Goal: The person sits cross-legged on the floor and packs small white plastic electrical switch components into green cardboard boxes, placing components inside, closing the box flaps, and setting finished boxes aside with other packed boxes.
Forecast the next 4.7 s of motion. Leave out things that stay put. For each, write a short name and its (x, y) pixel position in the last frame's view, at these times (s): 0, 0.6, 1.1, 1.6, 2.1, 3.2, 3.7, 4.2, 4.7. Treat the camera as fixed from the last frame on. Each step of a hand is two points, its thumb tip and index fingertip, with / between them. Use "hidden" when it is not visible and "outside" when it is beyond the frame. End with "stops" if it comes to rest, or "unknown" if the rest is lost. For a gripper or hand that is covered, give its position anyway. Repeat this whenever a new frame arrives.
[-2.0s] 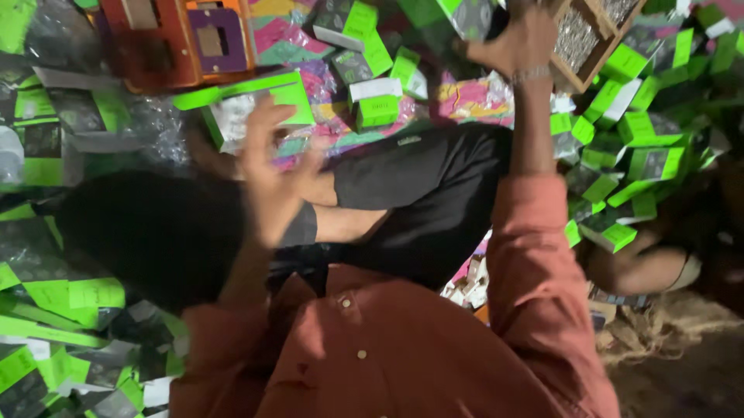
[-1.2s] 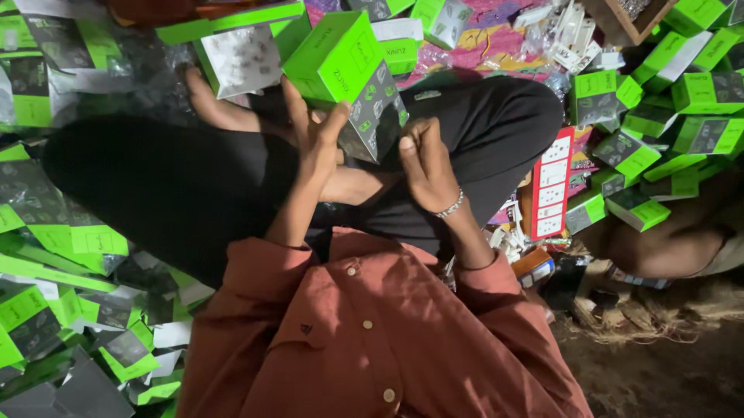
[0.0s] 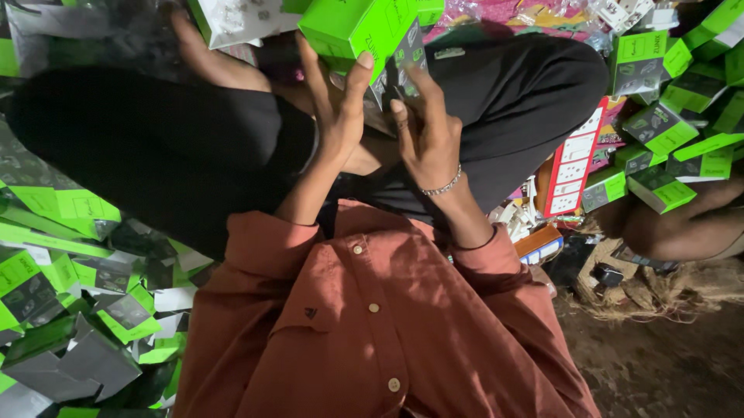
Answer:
large green and black Zunix carton: (363, 41) (366, 44) (364, 48) (357, 34) (364, 42) (359, 43) (379, 16) outside outside
left hand: (366, 64)/(303, 19) (369, 67)/(306, 24) (368, 69)/(302, 22) (362, 82)/(312, 11) (365, 88)/(352, 40) (369, 112)/(335, 34) (375, 73)/outside outside (435, 24)/(499, 22)
right hand: (395, 100)/(402, 76) (386, 105)/(385, 81) (416, 118)/(417, 103) (386, 103)/(405, 44) (394, 115)/(390, 108) (385, 115)/(425, 32) (493, 44)/(493, 30) outside outside

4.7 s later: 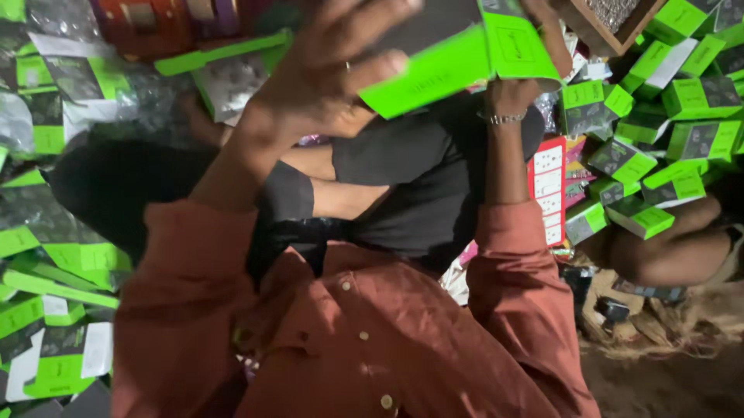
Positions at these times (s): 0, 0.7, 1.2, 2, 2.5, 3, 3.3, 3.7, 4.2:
large green and black Zunix carton: (448, 56) (175, 269) (65, 356) stops
small green and black box: hidden (444, 57) (427, 75) (371, 113) (384, 120) (401, 110) (405, 88) (389, 113) (388, 115)
left hand: (385, 88)/(408, 81) (72, 300)/(15, 338) (370, 150)/(331, 84) (354, 120)/(340, 71) (385, 143)/(367, 78) (380, 127)/(384, 80) (373, 85)/(373, 64) (378, 133)/(362, 88) (347, 119)/(352, 94)
right hand: (512, 35)/(524, 8) (443, 60)/(462, 19) (423, 102)/(428, 51) (390, 121)/(387, 73) (393, 107)/(390, 69) (430, 71)/(415, 58) (437, 72)/(424, 68) (403, 103)/(417, 88) (409, 99)/(430, 104)

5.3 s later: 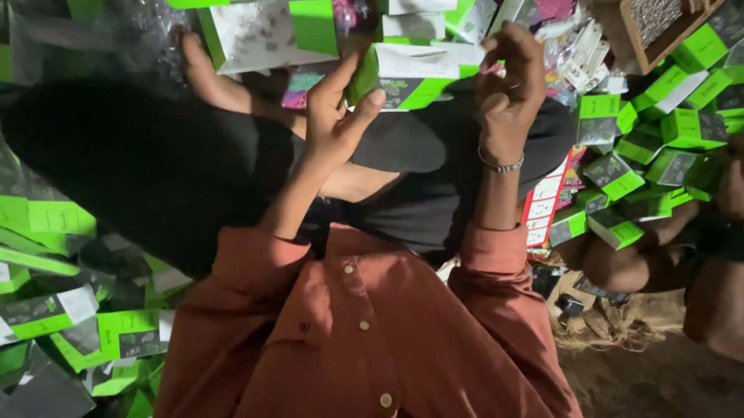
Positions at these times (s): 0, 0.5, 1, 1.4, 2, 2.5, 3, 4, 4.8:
small green and black box: (413, 77) (403, 86) (387, 98) (387, 100) (393, 96) (392, 103) (401, 111) hidden hidden
left hand: (387, 99)/(383, 54) (411, 127)/(391, 49) (399, 112)/(386, 53) (388, 100)/(379, 46) (402, 110)/(380, 54) (394, 128)/(387, 60) (400, 130)/(379, 65) (54, 104)/outside (389, 126)/(386, 99)
right hand: (475, 79)/(482, 47) (460, 63)/(461, 58) (392, 140)/(408, 57) (397, 111)/(414, 81) (408, 109)/(403, 79) (427, 111)/(420, 92) (430, 110)/(425, 87) (422, 64)/(449, 29) (419, 76)/(423, 29)

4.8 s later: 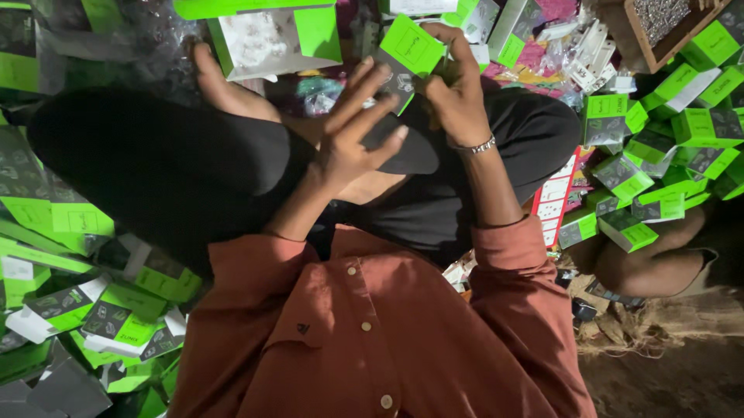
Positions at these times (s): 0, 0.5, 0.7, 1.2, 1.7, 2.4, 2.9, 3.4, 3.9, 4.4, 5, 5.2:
small green and black box: (407, 60) (429, 89) (430, 91) (437, 115) (418, 94) (428, 93) (412, 93) (419, 85) (407, 90) hidden hidden hidden
small green and black box: hidden (419, 2) (419, 2) (419, 2) (419, 2) (419, 2) (419, 2) (419, 2) (419, 2) (406, 6) (386, 53) (384, 59)
left hand: (393, 129)/(389, 103) (392, 111)/(390, 78) (405, 111)/(407, 89) (404, 118)/(402, 85) (397, 116)/(399, 79) (408, 92)/(405, 89) (388, 105)/(394, 101) (383, 95)/(365, 71) (395, 124)/(360, 65) outside (371, 83)/(355, 37) (376, 95)/(355, 47)
right hand: (421, 79)/(426, 33) (453, 83)/(436, 45) (454, 89)/(437, 53) (451, 80)/(449, 64) (442, 78)/(429, 60) (462, 86)/(461, 48) (442, 105)/(447, 69) (444, 89)/(443, 49) (440, 86)/(443, 88) (417, 28)/outside (413, 76)/(425, 37) (406, 82)/(415, 27)

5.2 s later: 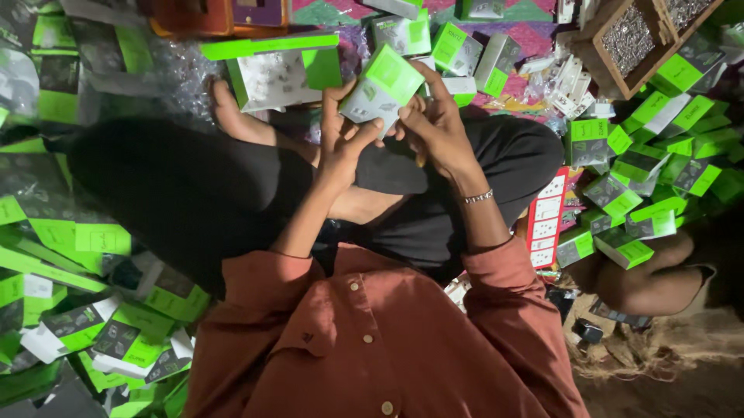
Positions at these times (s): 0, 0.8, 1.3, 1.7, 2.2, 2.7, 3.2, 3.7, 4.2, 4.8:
small green and black box: (381, 91) (384, 95) (411, 115) (410, 119) (398, 119) (399, 115) (392, 105) (392, 135) hidden hidden
small green and black box: (407, 68) (407, 68) (407, 68) (407, 68) (407, 68) (407, 68) (407, 68) (407, 68) (399, 73) (390, 117)
left hand: (376, 123)/(356, 82) (380, 126)/(361, 93) (382, 123)/(380, 110) (389, 130)/(391, 112) (388, 114)/(386, 101) (384, 112)/(387, 109) (349, 104)/(357, 100) (372, 138)/(368, 114) (42, 147)/(31, 133) (390, 121)/(379, 80)
right hand: (402, 110)/(409, 64) (400, 115)/(410, 70) (429, 119)/(421, 83) (431, 109)/(426, 89) (434, 108)/(426, 89) (440, 117)/(442, 90) (435, 110)/(441, 75) (429, 102)/(430, 81) (411, 87)/(408, 50) (423, 105)/(417, 77)

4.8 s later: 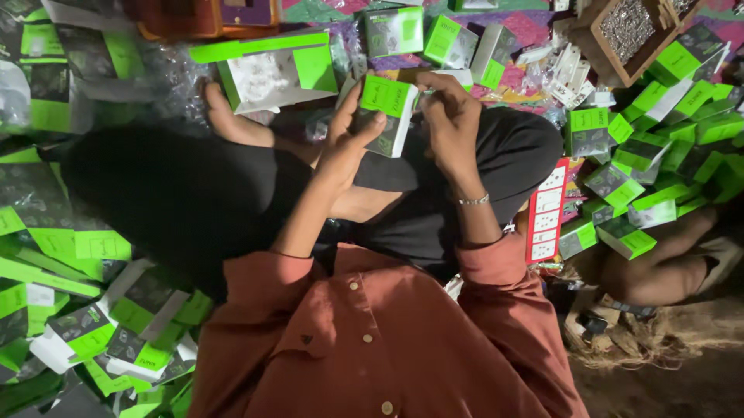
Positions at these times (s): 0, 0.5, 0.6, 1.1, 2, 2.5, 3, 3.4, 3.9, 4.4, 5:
small green and black box: (385, 114) (374, 110) (377, 112) (418, 127) (419, 125) (416, 115) (381, 111) (391, 110) (434, 112) (385, 114) (96, 108)
left hand: (386, 117)/(373, 75) (379, 115)/(352, 63) (379, 116)/(356, 67) (379, 131)/(379, 102) (391, 133)/(381, 89) (388, 131)/(387, 115) (386, 122)/(377, 105) (364, 112)/(353, 128) (319, 103)/(328, 112) (317, 99)/(330, 107) (159, 144)/(130, 111)
right hand: (419, 101)/(411, 72) (395, 123)/(400, 73) (397, 125)/(397, 77) (428, 98)/(425, 93) (432, 87)/(431, 89) (445, 91)/(442, 85) (420, 103)/(420, 69) (439, 100)/(441, 71) (440, 119)/(447, 69) (439, 112)/(444, 69) (461, 82)/(471, 55)

